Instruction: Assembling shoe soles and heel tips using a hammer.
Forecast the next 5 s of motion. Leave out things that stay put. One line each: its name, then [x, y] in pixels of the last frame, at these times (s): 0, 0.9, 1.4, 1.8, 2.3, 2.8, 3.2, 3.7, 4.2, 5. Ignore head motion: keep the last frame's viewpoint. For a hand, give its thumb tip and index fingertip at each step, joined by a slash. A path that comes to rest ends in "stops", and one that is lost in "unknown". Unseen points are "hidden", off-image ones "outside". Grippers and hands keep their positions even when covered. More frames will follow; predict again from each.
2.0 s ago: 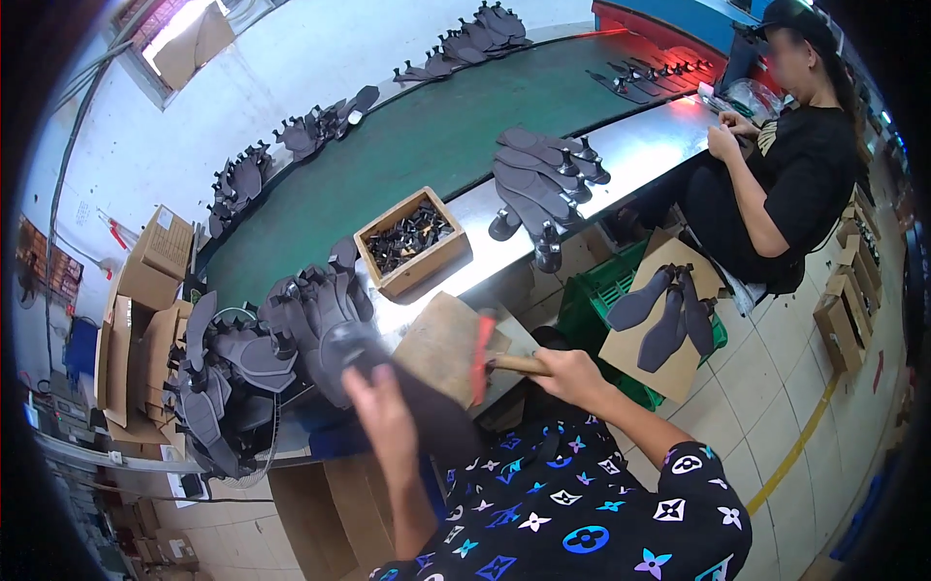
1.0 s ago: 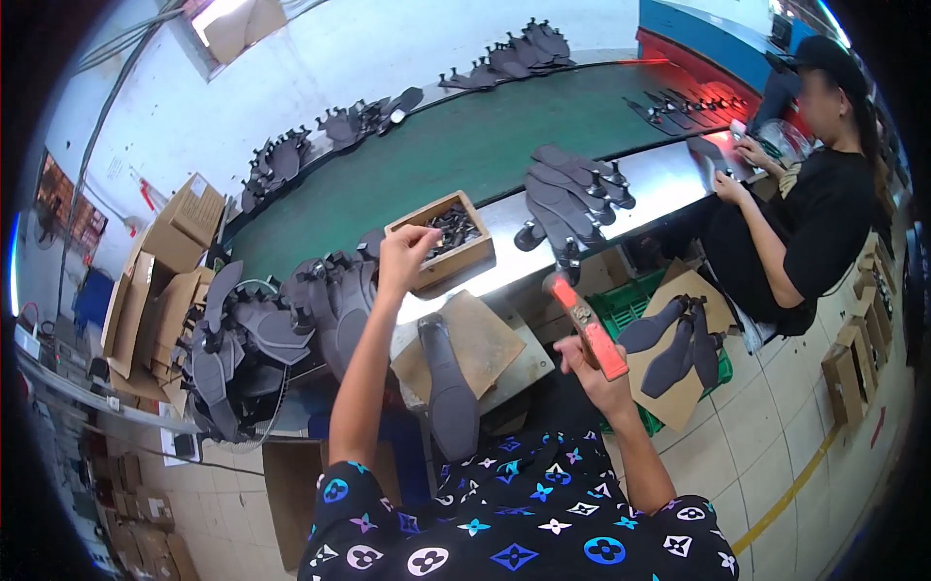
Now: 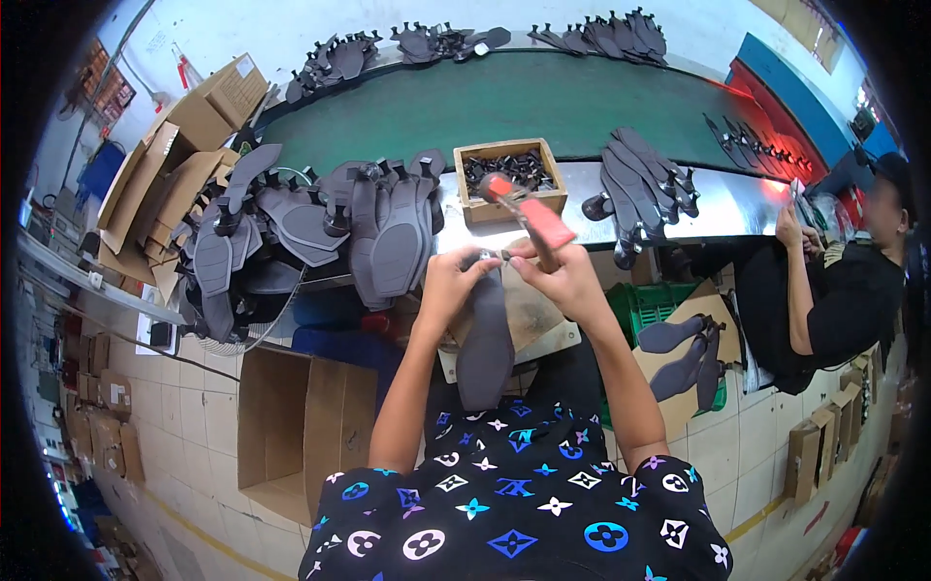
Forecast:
red-headed hammer with wooden handle: [535, 225] [482, 273] [493, 253] [489, 249] [473, 277] [513, 290] [524, 291] [577, 270] [508, 314] [508, 314]
dark gray heeled shoe sole: [484, 331] [503, 347] [502, 347] [503, 348] [502, 351] [502, 346] [502, 346] [497, 349] [526, 463] [554, 378]
small black heel tip: [496, 256] hidden hidden hidden hidden hidden hidden [483, 296] [527, 392] hidden
left hand: [491, 264]/[481, 250] [487, 285]/[479, 272] [489, 281]/[486, 265] [491, 283]/[483, 267] [487, 283]/[484, 266] [485, 282]/[489, 267] [495, 302]/[459, 244] [490, 318]/[489, 305] [529, 424]/[542, 426] [532, 383]/[540, 355]
right hand: [515, 268]/[516, 255] [504, 284]/[498, 266] [503, 274]/[500, 260] [500, 269]/[502, 258] [504, 282]/[502, 267] [528, 326]/[529, 296] [538, 322]/[537, 292] [565, 316]/[569, 286] [537, 382]/[505, 375] [604, 300]/[596, 288]

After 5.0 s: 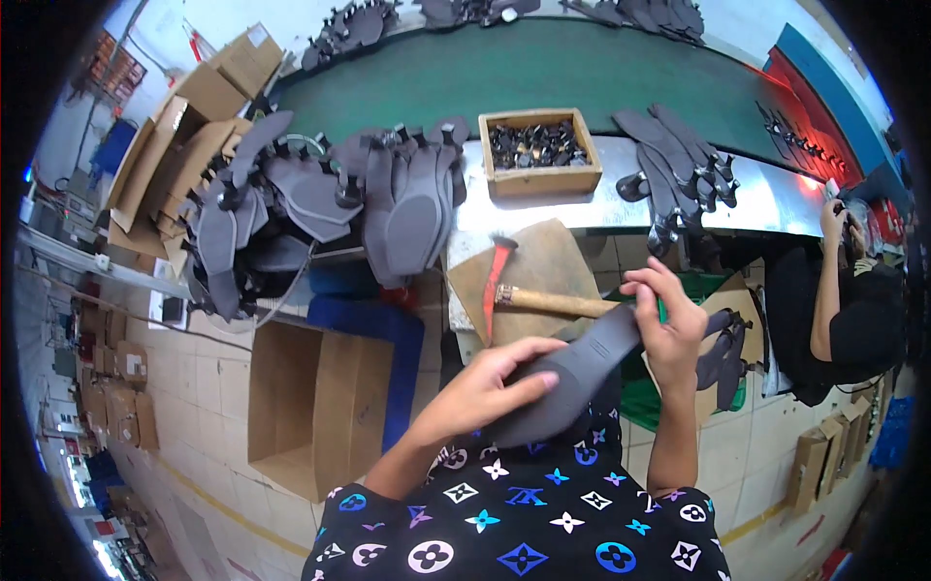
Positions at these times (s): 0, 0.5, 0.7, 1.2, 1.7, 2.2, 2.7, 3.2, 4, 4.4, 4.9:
red-headed hammer with wooden handle: [531, 299] [531, 299] [531, 299] [531, 299] [661, 345] [665, 338] [669, 285] [686, 251] [524, 217] [514, 234] [548, 239]
dark gray heeled shoe sole: [575, 372] [653, 190] [671, 177] [658, 183] [658, 183] [658, 183] [658, 183] hidden hidden hidden hidden
dark gray heeled shoe sole: hidden hidden hidden [454, 228] [511, 293] [511, 293] [511, 293] [511, 293] [524, 323] stops
small black heel tip: hidden hidden hidden hidden hidden hidden [547, 145] [590, 271] hidden hidden hidden
left hand: [551, 378]/[562, 346] [299, 172]/[281, 157] [413, 188]/[381, 137] [455, 239]/[436, 219] [503, 255]/[480, 228] [516, 149]/[512, 149] [544, 141]/[540, 141] [571, 281]/[572, 270] [518, 249]/[511, 232] [519, 251]/[515, 235] [519, 247]/[523, 233]
right hand: [635, 292]/[628, 278] [656, 191]/[661, 185] [678, 151]/[672, 151] [508, 317]/[532, 243] [639, 350]/[641, 351] [641, 343]/[634, 345] [637, 290]/[628, 281] [598, 283]/[594, 262] [533, 241]/[528, 225] [539, 247]/[532, 231] [568, 283]/[569, 249]

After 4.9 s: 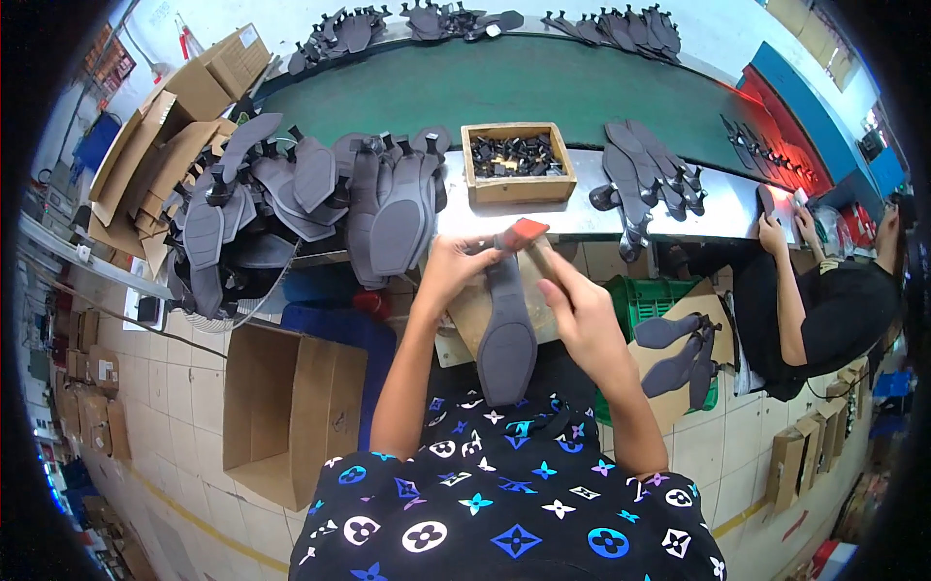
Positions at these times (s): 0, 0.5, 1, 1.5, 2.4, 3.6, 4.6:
red-headed hammer with wooden handle: [531, 244] [574, 237] [533, 241] [510, 302] [510, 302] [510, 302] [506, 311]
dark gray heeled shoe sole: [506, 327] [506, 324] [515, 364] [522, 451] [318, 257] hidden hidden
small black heel tip: hidden [501, 257] [519, 307] [545, 384] hidden hidden hidden
left hand: [501, 253]/[504, 240] [507, 274]/[467, 200] [521, 324]/[518, 313] [539, 406]/[555, 417] [315, 251]/[314, 229] [460, 300]/[434, 265] [391, 270]/[381, 245]
right hand: [550, 283]/[551, 252] [572, 284]/[576, 247] [553, 279]/[554, 242] [551, 400]/[532, 371] [557, 254]/[556, 220] [551, 285]/[546, 286] [538, 335]/[539, 299]

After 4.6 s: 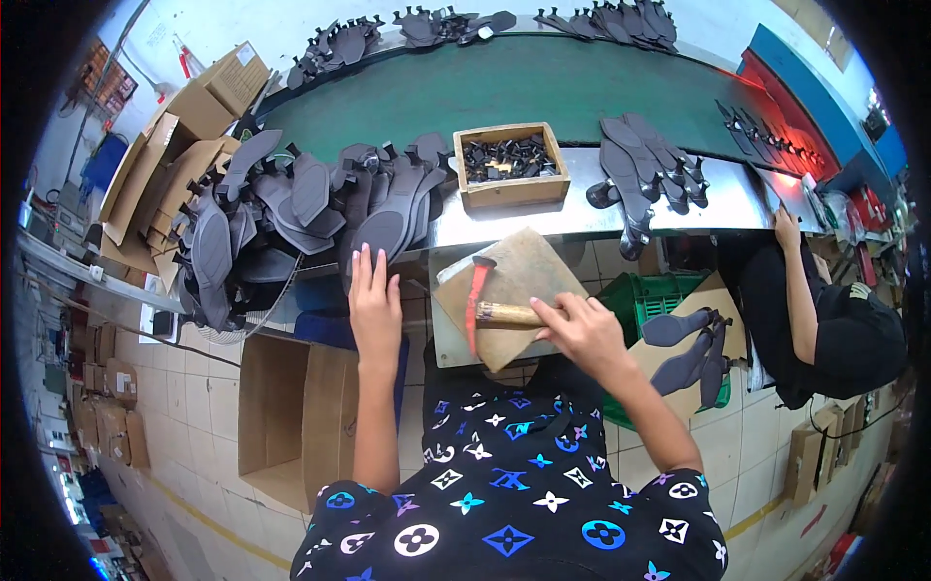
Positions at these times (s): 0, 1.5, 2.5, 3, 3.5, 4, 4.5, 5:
red-headed hammer with wooden handle: [506, 312] [691, 365] [671, 340] [703, 272] [589, 225] [520, 217] [499, 240] [542, 248]
dark gray heeled shoe sole: hidden [548, 60] [519, 324] [519, 324] [510, 321] [515, 331] stops
small black heel tip: hidden hidden hidden [560, 203] [540, 258] [505, 247] stops
left hand: [391, 276]/[380, 251] [429, 9]/outside [508, 158]/[513, 152] [547, 205]/[549, 196] [507, 263]/[492, 234] [503, 263]/[498, 242] [506, 262]/[501, 244] [506, 260]/[509, 245]
right hand: [540, 336]/[539, 299] [649, 367]/[639, 389] [642, 344]/[628, 355] [638, 280]/[628, 261] [544, 272]/[546, 257] [517, 251]/[514, 238] [520, 260]/[516, 243] [565, 298]/[567, 263]

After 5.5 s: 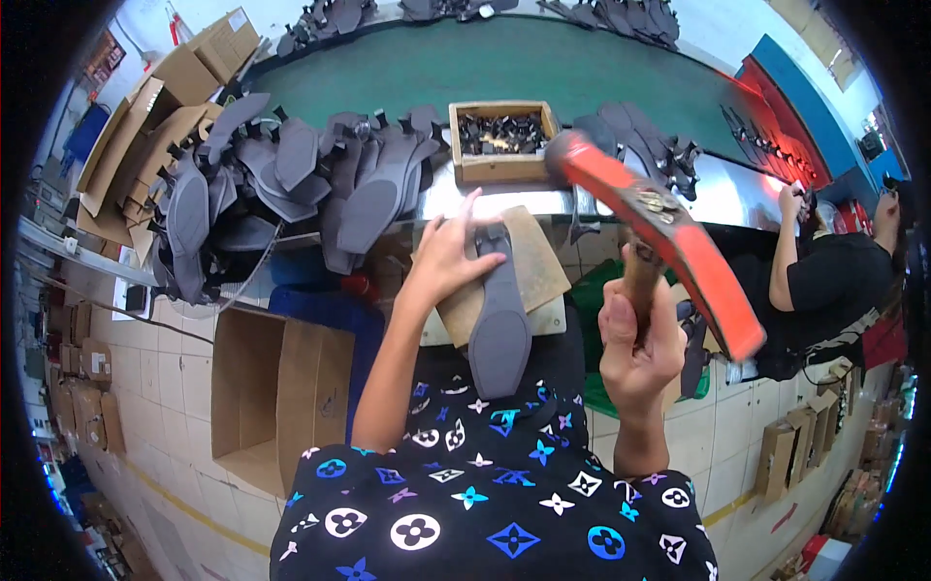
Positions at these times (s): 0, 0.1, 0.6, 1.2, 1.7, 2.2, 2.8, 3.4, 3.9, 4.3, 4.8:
red-headed hammer with wooden handle: [650, 240] [548, 241] [500, 269] [505, 285] [505, 285] [505, 285] [505, 285] [505, 285] [602, 356] [645, 359] [717, 293]
dark gray heeled shoe sole: [499, 311] [503, 312] [505, 406] [516, 499] [530, 490] [579, 379] [672, 353] stops
dark gray heeled shoe sole: [603, 158] [603, 158] [603, 158] [603, 158] [603, 158] [603, 158] [607, 153] [428, 212] [496, 295] [493, 303] [493, 303]
small black heel tip: [492, 235] [499, 234] [515, 321] [577, 455] [570, 419] [645, 333] hidden hidden hidden hidden hidden
left hand: [504, 260]/[482, 189] [501, 263]/[490, 213] [513, 352]/[527, 355] [543, 480]/[560, 478] [545, 450]/[534, 448] [612, 349]/[621, 270] [530, 294]/[522, 245] [445, 244]/[404, 165] [476, 218]/[466, 184] [477, 140]/[475, 140] [526, 133]/[529, 138]
right hand: [601, 290]/[613, 247] [574, 298]/[580, 264] [536, 289]/[523, 257] [579, 470]/[564, 428] [577, 443]/[541, 390] [611, 388]/[610, 365] [613, 203]/[619, 182] [508, 310]/[547, 221] [590, 389]/[610, 400] [608, 370]/[606, 371] [648, 318]/[667, 260]

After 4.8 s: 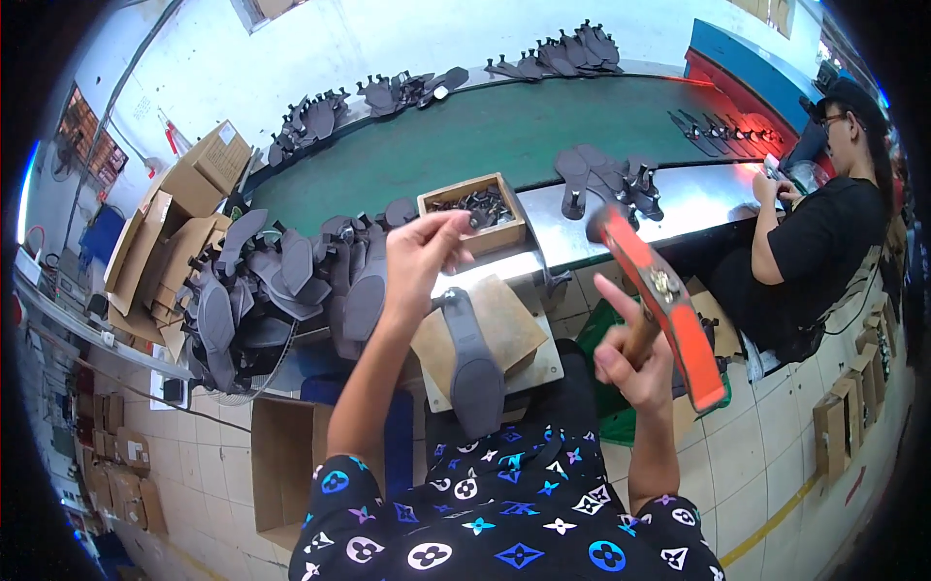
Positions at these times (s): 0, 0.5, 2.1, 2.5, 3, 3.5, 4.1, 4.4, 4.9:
red-headed hammer with wooden handle: [655, 302] [519, 250] [489, 320] [509, 313] [469, 341] [481, 342] [481, 342] [481, 342] [490, 350]
dark gray heeled shoe sole: [473, 363] [473, 363] [492, 378] [493, 380] [490, 454] [486, 516] [532, 481] [620, 382] [679, 360]
dark gray heeled shoe sole: [535, 244] [535, 244] [535, 244] [535, 244] [535, 244] [535, 244] [535, 244] [535, 244] [515, 219]
small black heel tip: [476, 219] [479, 336] hidden hidden [485, 390] [525, 465] [569, 427] hidden hidden
left hand: [457, 216]/[466, 218] [465, 322]/[454, 301] [480, 330]/[427, 274] [474, 329]/[468, 303] [485, 413]/[488, 425] [506, 490]/[520, 487] [557, 443]/[555, 426] [643, 346]/[636, 279] [497, 225]/[504, 204]
right hand: [596, 344]/[603, 288] [492, 334]/[491, 323] [513, 361]/[508, 330] [522, 353]/[517, 325] [495, 360]/[479, 336] [527, 484]/[513, 454] [569, 433]/[541, 408] [626, 394]/[628, 367] [539, 358]/[555, 319]

